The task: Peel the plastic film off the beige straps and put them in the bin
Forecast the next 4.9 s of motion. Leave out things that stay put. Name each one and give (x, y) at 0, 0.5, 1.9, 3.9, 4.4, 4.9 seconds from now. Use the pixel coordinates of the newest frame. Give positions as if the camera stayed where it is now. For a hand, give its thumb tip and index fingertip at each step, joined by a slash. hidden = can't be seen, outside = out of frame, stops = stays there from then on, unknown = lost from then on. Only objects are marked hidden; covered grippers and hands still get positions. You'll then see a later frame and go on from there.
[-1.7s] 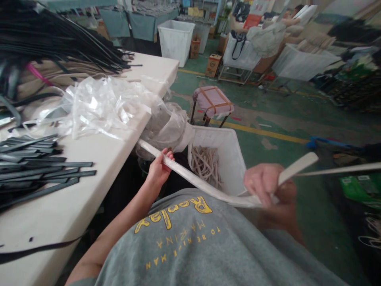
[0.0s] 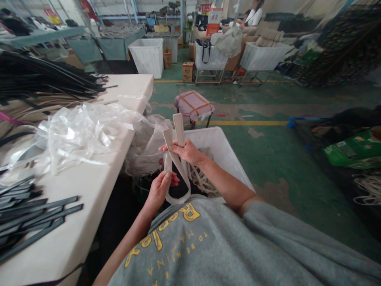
beige strap: (180, 199) (178, 202) (167, 161) hidden hidden hidden
beige strap: (180, 133) (175, 136) (182, 160) (185, 143) (134, 145) (119, 146)
left hand: (171, 173)/(175, 177) (168, 167)/(170, 169) (175, 170)/(180, 169) unknown
right hand: (169, 147)/(163, 151) (164, 152)/(160, 157) (166, 161)/(169, 164) (178, 151)/(176, 152) (132, 154)/(131, 148) (125, 158)/(127, 160)

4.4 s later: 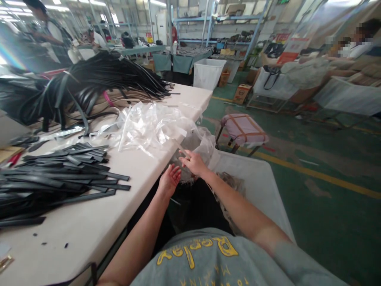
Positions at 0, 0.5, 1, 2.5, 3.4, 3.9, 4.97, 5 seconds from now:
beige strap: (183, 152) (171, 147) (191, 160) (191, 196) (256, 221) (224, 209) (205, 198) (206, 197)
clear plastic sleeve: hidden hidden (169, 163) (172, 170) (206, 187) (196, 198) (187, 190) (187, 191)
left hand: (171, 166)/(173, 166) (169, 161)/(173, 162) (184, 174)/(183, 172) (182, 179)/(182, 181) (236, 208)/(234, 212) (212, 203)/(209, 208) (189, 193)/(190, 194) (191, 194)/(191, 195)
right hand: (179, 159)/(179, 153) (172, 160)/(172, 162) (181, 173)/(184, 175) (187, 206)/(195, 224) (267, 224)/(253, 203) (237, 213)/(225, 196) (213, 202)/(205, 188) (213, 202)/(205, 188)

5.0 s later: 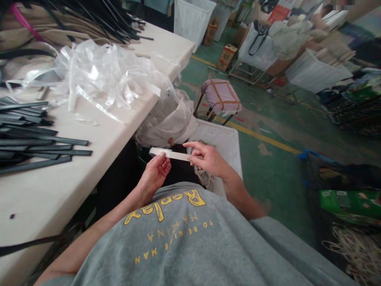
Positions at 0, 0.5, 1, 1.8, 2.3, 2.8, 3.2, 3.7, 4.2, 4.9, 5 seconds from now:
beige strap: (179, 156) (175, 155) (175, 155) (195, 168) (196, 186) (196, 184) (197, 147) (217, 143) hidden hidden hidden
clear plastic sleeve: (161, 152) (165, 152) (170, 153) (185, 161) (172, 141) hidden hidden hidden hidden hidden hidden
left hand: (165, 155)/(165, 155) (169, 156)/(169, 155) (170, 156)/(172, 156) (169, 150)/(177, 151) (185, 153)/(186, 154) (196, 165)/(197, 166) (197, 146)/(196, 144) (199, 164)/(199, 161) (179, 148)/(176, 144) (167, 140)/(168, 140) (168, 139)/(169, 139)
right hand: (185, 159)/(178, 148) (184, 158)/(177, 149) (181, 158)/(178, 160) (216, 168)/(204, 172) (235, 144)/(225, 150) (198, 114)/(190, 121) (198, 135)/(186, 142) (249, 127)/(225, 133) unknown

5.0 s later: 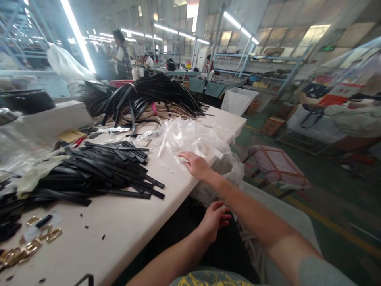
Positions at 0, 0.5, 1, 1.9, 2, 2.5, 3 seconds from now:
clear plastic sleeve: hidden (181, 167) (208, 181) (206, 197) (207, 198) (215, 209) (210, 205)
left hand: (227, 206)/(224, 204) (230, 204)/(228, 202) (197, 183)/(207, 186) (203, 187)/(201, 189) (206, 189)/(201, 193) (224, 208)/(216, 206) (223, 223)/(222, 221)
right hand: (184, 163)/(177, 157) (165, 152)/(168, 147) (181, 161)/(183, 163) (201, 183)/(202, 187) (201, 182)/(202, 187) (199, 178)/(201, 181) (202, 174)/(204, 178)

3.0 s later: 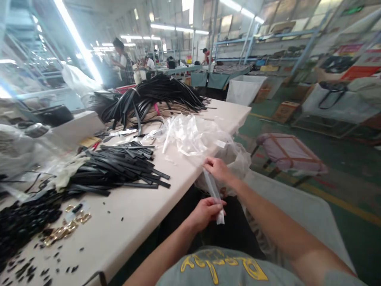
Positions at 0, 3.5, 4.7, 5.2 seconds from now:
clear plastic sleeve: (213, 192) (203, 181) hidden (198, 185)
bunch of beige straps: hidden (86, 139) (121, 162) (121, 162)
beige strap: hidden hidden (116, 217) (186, 42)
left hand: (225, 207)/(226, 207) (206, 179)/(208, 184) unknown
right hand: (204, 166)/(207, 169) (99, 131)/(92, 133) (122, 202)/(126, 205) (185, 35)/(179, 23)

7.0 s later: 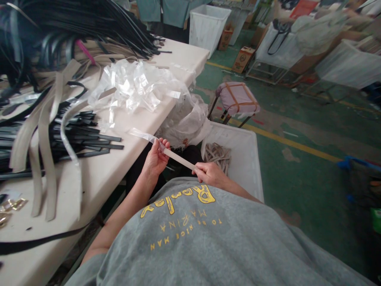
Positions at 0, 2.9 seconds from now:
clear plastic sleeve: (146, 137) (161, 141)
beige strap: (185, 163) (255, 106)
left hand: (157, 139)/(161, 140) (173, 150)/(176, 150)
right hand: (196, 170)/(193, 176) outside/(327, 52)

